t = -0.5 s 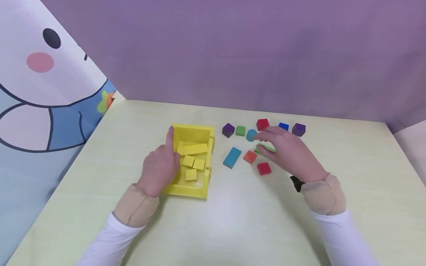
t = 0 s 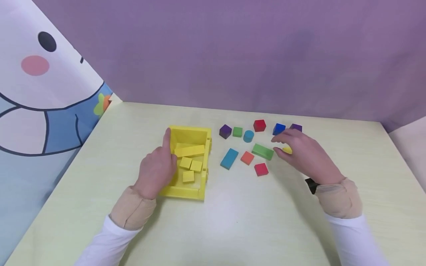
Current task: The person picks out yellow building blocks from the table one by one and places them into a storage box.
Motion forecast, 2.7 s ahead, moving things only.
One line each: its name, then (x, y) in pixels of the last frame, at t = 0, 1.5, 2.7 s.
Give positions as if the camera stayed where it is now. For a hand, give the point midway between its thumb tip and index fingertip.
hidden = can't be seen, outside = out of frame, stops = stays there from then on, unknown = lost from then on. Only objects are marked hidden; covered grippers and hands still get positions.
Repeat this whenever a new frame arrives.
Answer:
yellow cube block: (288, 150) (287, 150) (264, 141)
right hand: (274, 148) (283, 153) (258, 145)

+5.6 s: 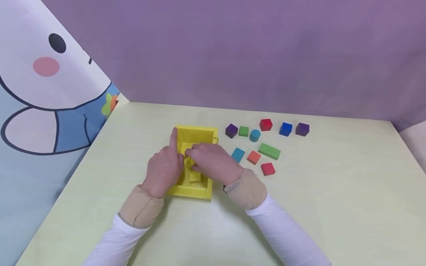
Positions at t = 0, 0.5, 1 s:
right hand: (188, 166) (187, 164) (207, 154)

